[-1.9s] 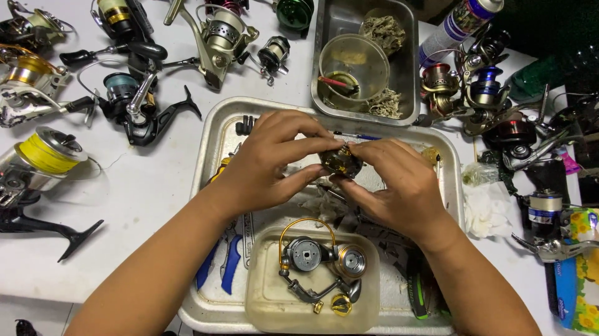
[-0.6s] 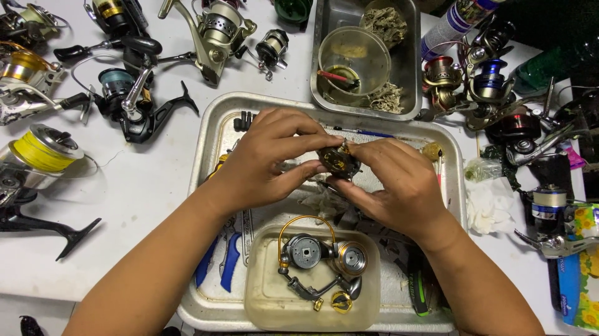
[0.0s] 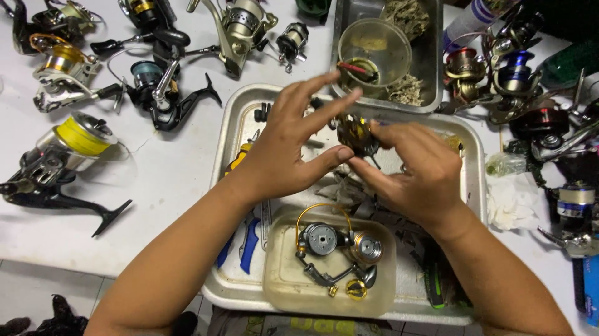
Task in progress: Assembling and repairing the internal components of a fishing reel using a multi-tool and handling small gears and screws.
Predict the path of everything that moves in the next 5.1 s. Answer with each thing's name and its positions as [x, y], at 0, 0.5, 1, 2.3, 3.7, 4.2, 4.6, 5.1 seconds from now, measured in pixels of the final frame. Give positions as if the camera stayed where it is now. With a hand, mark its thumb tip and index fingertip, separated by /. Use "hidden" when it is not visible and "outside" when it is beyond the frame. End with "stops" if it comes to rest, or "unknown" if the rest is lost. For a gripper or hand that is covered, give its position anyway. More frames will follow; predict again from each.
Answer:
black and gold reel body: [355, 135] [241, 81] [194, 76] [210, 89] [216, 88] [234, 95] [259, 107] [304, 140]
left hand: [350, 152]/[358, 94] [265, 105]/[240, 48] [217, 89]/[203, 52] [225, 106]/[220, 59] [230, 106]/[225, 59] [248, 111]/[240, 62] [289, 132]/[272, 66] [315, 164]/[330, 114]
right hand: [347, 157]/[372, 131] [265, 115]/[264, 71] [306, 109]/[299, 103] [294, 97]/[288, 94] [268, 134]/[272, 130] [274, 141]/[282, 140] [318, 85]/[315, 70] [355, 154]/[357, 138]

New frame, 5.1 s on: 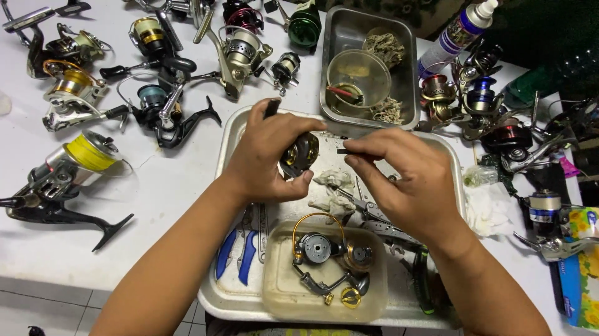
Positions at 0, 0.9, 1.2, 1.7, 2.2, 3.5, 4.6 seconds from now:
black and gold reel body: [299, 152] [312, 165] [313, 166] [316, 166] [317, 166] [297, 145] [306, 162]
black screwdriver bit: [344, 151] [337, 167] [337, 166] [339, 167] [340, 167] hidden hidden
steel multi-tool: [379, 220] [379, 220] [379, 220] [379, 220] [379, 220] [379, 220] [347, 193]
left hand: [310, 173]/[322, 129] [329, 186]/[328, 139] [329, 180]/[329, 138] [331, 196]/[334, 131] [328, 198]/[332, 131] [316, 154]/[311, 120] [314, 176]/[318, 145]
right hand: [345, 162]/[346, 148] [343, 171]/[344, 164] [345, 170]/[343, 166] [351, 172]/[346, 169] [346, 172]/[346, 168] [416, 140]/[409, 133] [338, 198]/[344, 188]

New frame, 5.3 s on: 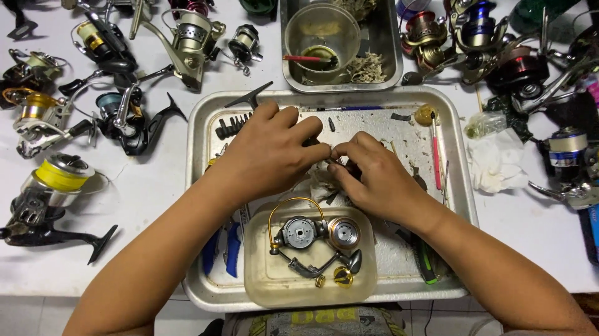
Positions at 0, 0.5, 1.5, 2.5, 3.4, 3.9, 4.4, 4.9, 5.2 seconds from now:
black and gold reel body: [301, 142] [260, 117] [229, 134] [223, 141] [223, 134] stops
short pointed screwdriver bit: hidden [294, 135] [265, 167] stops
steel multi-tool: [352, 168] [348, 170] [371, 183] [332, 157] [322, 158] [322, 158] [325, 153] stops
left hand: [313, 151]/[318, 153] [279, 130]/[282, 124] [256, 122]/[258, 103] [244, 127]/[245, 113] [243, 122]/[244, 107] [242, 121]/[245, 106] [241, 120]/[243, 104] stops
right hand: [334, 169]/[332, 158] [331, 171]/[328, 157] [330, 132]/[324, 105] [320, 161]/[320, 153] [311, 157]/[311, 150] [319, 154]/[317, 149] [324, 153]/[318, 143] [322, 152]/[318, 142] [325, 155]/[322, 147]

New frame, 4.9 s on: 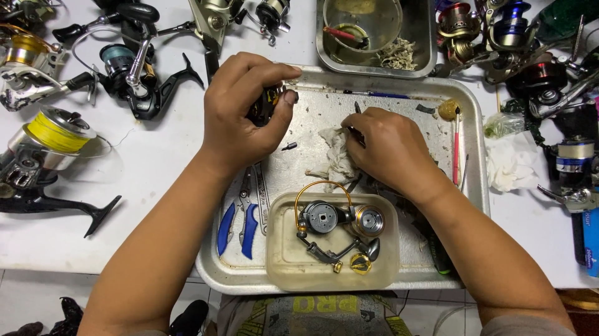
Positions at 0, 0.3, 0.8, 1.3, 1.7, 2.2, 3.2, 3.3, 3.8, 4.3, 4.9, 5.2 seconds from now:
black and gold reel body: [268, 103] [265, 103] [264, 104] [264, 105] [263, 98] [272, 109] [349, 111] [347, 113] [348, 117] [346, 120] [345, 127] [345, 126]
steel multi-tool: [357, 136] [356, 138] [359, 137] [356, 134] hidden hidden [383, 164] stops
left hand: [290, 91]/[294, 73] [289, 91]/[294, 73] [288, 90]/[294, 75] [288, 92]/[295, 75] [291, 95]/[285, 59] [299, 104]/[291, 99] [372, 118]/[367, 102] [370, 122]/[367, 105] [370, 127]/[367, 110] [366, 129]/[368, 113] [363, 133]/[367, 124] [364, 134]/[364, 123]
right hand: [350, 136]/[345, 125] [353, 140]/[350, 131] [355, 141]/[351, 129] [344, 134]/[345, 131] [317, 140]/[316, 130] [327, 129]/[323, 120] [377, 110]/[377, 98] [376, 112]/[377, 100] [377, 111]/[372, 105] [378, 115]/[372, 111] [376, 121]/[373, 118] [377, 122]/[374, 118]

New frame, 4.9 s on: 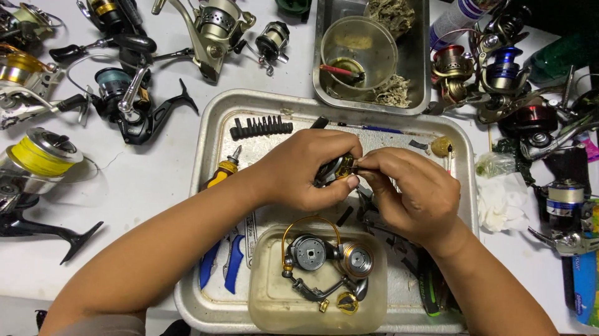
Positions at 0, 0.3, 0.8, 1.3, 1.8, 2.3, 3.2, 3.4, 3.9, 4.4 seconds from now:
left hand: [354, 178]/[358, 167] [354, 179]/[355, 167] [351, 179]/[354, 167] [350, 186]/[349, 173] [347, 183]/[349, 170] [348, 179]/[351, 167] [348, 184]/[350, 173] [347, 185]/[347, 174] [347, 184]/[342, 174] [352, 177]/[351, 165]
right hand: [367, 166]/[364, 163] [368, 166]/[365, 163] [363, 167]/[363, 165] [355, 169]/[354, 167] [354, 168]/[347, 172] [358, 169]/[354, 164] [354, 171]/[352, 170] [353, 169]/[351, 170] [357, 165]/[346, 171] [361, 169]/[359, 164]

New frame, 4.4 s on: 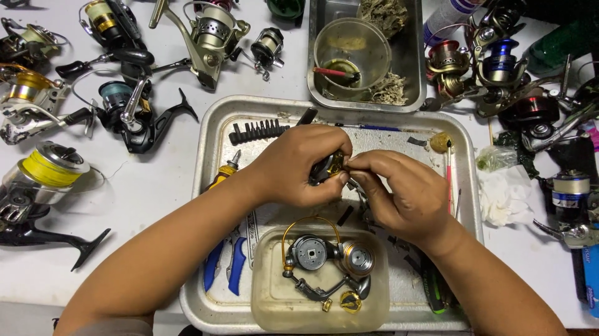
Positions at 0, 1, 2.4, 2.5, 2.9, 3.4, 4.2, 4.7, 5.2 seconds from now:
left hand: [346, 175]/[345, 164] [353, 177]/[342, 154] [352, 167]/[340, 148] [352, 167]/[342, 148] [354, 167]/[343, 147] [349, 173]/[340, 152] [350, 166]/[335, 150] stops

